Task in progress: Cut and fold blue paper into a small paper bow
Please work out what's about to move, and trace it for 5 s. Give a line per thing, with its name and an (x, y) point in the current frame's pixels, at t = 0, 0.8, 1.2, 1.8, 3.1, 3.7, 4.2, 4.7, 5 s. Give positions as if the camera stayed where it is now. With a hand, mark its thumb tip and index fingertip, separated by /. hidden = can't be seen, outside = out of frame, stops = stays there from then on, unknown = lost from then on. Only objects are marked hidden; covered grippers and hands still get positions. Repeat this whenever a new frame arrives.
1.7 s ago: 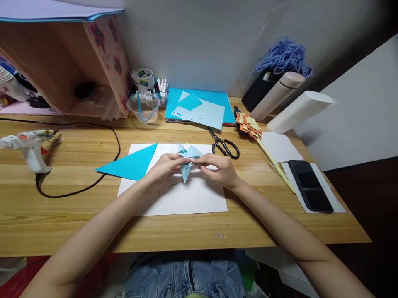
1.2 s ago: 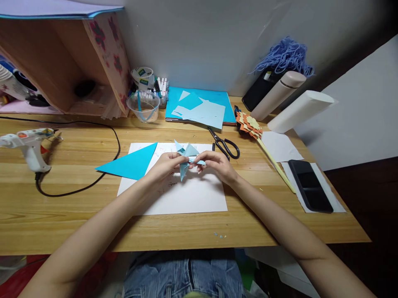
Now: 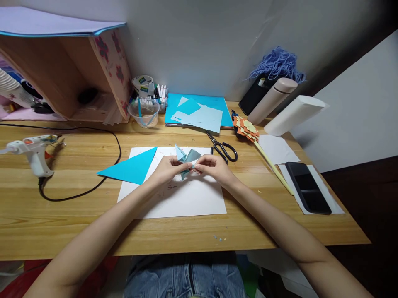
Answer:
left hand: (194, 165)/(190, 171) (190, 163)/(186, 170) (195, 170)/(194, 171) (194, 164)/(194, 169) (191, 159)/(188, 165) (196, 165)/(199, 171) (190, 161)/(191, 166) stops
right hand: (195, 167)/(196, 168) (198, 166)/(192, 164) (199, 160)/(199, 162) (199, 164)/(201, 160) (196, 164)/(199, 167) (199, 160)/(200, 163) (194, 163)/(196, 163) stops

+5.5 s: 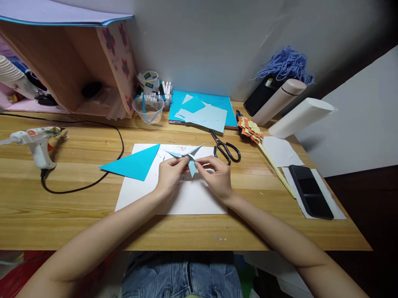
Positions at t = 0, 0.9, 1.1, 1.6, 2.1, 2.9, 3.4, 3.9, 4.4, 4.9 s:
folded light blue paper bow: (190, 158) (189, 159) (189, 160) (190, 160) (191, 161) (190, 159) (196, 164) (194, 165) stops
left hand: (191, 157)/(191, 163) (194, 160)/(193, 162) (194, 159)/(193, 162) (195, 160)/(193, 161) (195, 161)/(194, 163) (193, 160)/(193, 164) (196, 159)/(194, 163) (196, 163)/(191, 174) stops
right hand: (198, 164)/(196, 163) (198, 169)/(193, 168) (198, 170)/(193, 168) (198, 171)/(193, 171) (197, 169)/(195, 169) (196, 165)/(196, 166) (200, 165)/(201, 167) (198, 167)/(201, 168) (198, 170)/(199, 171) (201, 173)/(199, 169)

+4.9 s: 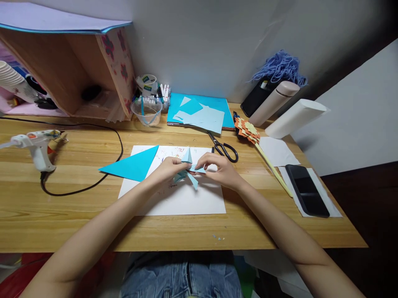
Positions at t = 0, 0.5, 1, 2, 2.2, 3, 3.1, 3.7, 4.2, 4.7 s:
left hand: (192, 166)/(191, 173) (196, 165)/(192, 174) (198, 173)/(190, 178) (196, 166)/(192, 173) (196, 165)/(189, 175) (198, 166)/(193, 172) (198, 167)/(192, 173) (194, 170)/(186, 176) (193, 172)/(184, 177) (191, 172)/(186, 177)
right hand: (199, 173)/(197, 170) (198, 167)/(201, 167) (198, 167)/(202, 168) (200, 162)/(202, 158) (200, 162)/(199, 158) (197, 168)/(197, 161) (197, 168)/(198, 161) (198, 167)/(202, 161) (198, 169)/(206, 161) (199, 167)/(207, 160)

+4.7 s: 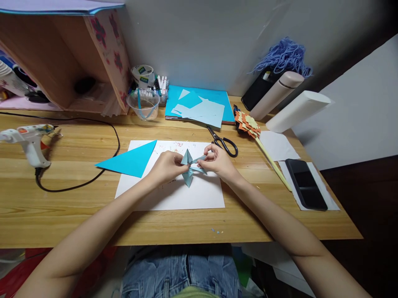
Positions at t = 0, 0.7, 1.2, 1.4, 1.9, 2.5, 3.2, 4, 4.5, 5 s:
folded light blue paper bow: (190, 167) (191, 167) (186, 163) (186, 160) (182, 152) (176, 147) (166, 139) (176, 146) stops
black scissors: (217, 138) (217, 138) (217, 138) (217, 138) (217, 138) (217, 139) (191, 168) (192, 165) stops
left hand: (189, 167)/(185, 172) (191, 168)/(186, 173) (188, 160)/(188, 165) (193, 161)/(188, 164) (188, 153)/(184, 156) (182, 148)/(181, 151) (171, 139)/(170, 144) (180, 148)/(179, 153) (180, 147)/(179, 153) (179, 144)/(178, 150)
right hand: (197, 162)/(206, 155) (197, 166)/(203, 153) (197, 158)/(196, 153) (197, 158)/(196, 152) (208, 149)/(209, 147) (220, 150)/(223, 146) (198, 178)/(196, 182) (197, 174)/(194, 179) (195, 177)/(196, 180) (196, 177)/(196, 178)

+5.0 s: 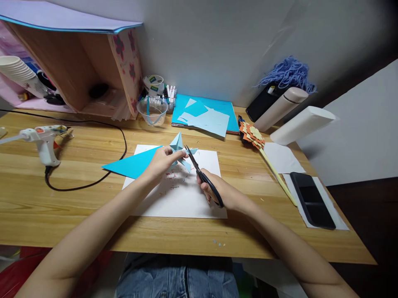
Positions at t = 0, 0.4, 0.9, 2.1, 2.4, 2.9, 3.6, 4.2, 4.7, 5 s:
folded light blue paper bow: (182, 152) (177, 152) (190, 165) (171, 144) (173, 148) (177, 153) (177, 152) (178, 154) (178, 154) (174, 148)
black scissors: (200, 172) (213, 154) (221, 153) (206, 163) (199, 172) stops
left hand: (185, 150)/(184, 157) (181, 152)/(179, 149) (187, 168)/(196, 163) (184, 146)/(182, 152) (187, 151)/(182, 157) (191, 155)/(186, 161) (190, 155)/(187, 158) (191, 154)/(188, 158) (192, 155)/(189, 159) (186, 148)/(185, 154)
right hand: (201, 185)/(200, 186) (210, 156)/(206, 169) (204, 165)/(210, 164) (211, 163)/(197, 180) (201, 172)/(195, 189) (201, 173)/(196, 189) (200, 180)/(199, 187) (202, 182)/(199, 187) (202, 184)/(198, 188) (205, 183)/(198, 189)

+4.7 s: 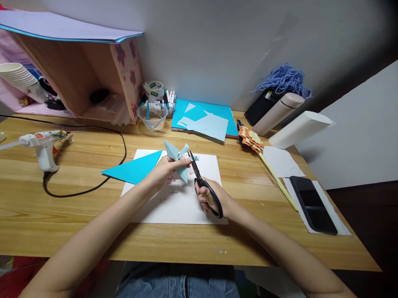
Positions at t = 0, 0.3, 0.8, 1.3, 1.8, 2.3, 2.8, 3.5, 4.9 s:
folded light blue paper bow: (178, 159) (174, 153) (186, 165) (188, 167) (188, 169) (187, 166) (189, 170) (194, 174) (191, 162)
black scissors: (200, 180) (201, 180) (223, 159) (221, 160) (221, 160) (239, 147) (231, 149) (221, 158) (215, 164)
small light blue paper scrap: hidden hidden (200, 167) (199, 172) (201, 173) (219, 156) (226, 154) stops
left hand: (192, 160)/(189, 164) (186, 154)/(185, 159) (197, 168)/(192, 173) (200, 171)/(197, 177) (199, 173)/(198, 177) (198, 171)/(195, 174) (200, 176)/(196, 178) (203, 174)/(202, 177) (202, 172)/(199, 174)
right hand: (202, 190)/(199, 194) (206, 189)/(198, 194) (203, 167)/(204, 169) (200, 173)/(206, 173) (202, 173)/(212, 169) (217, 157)/(227, 157) (222, 153)/(227, 154) (205, 171)/(213, 169) (201, 174)/(208, 171)

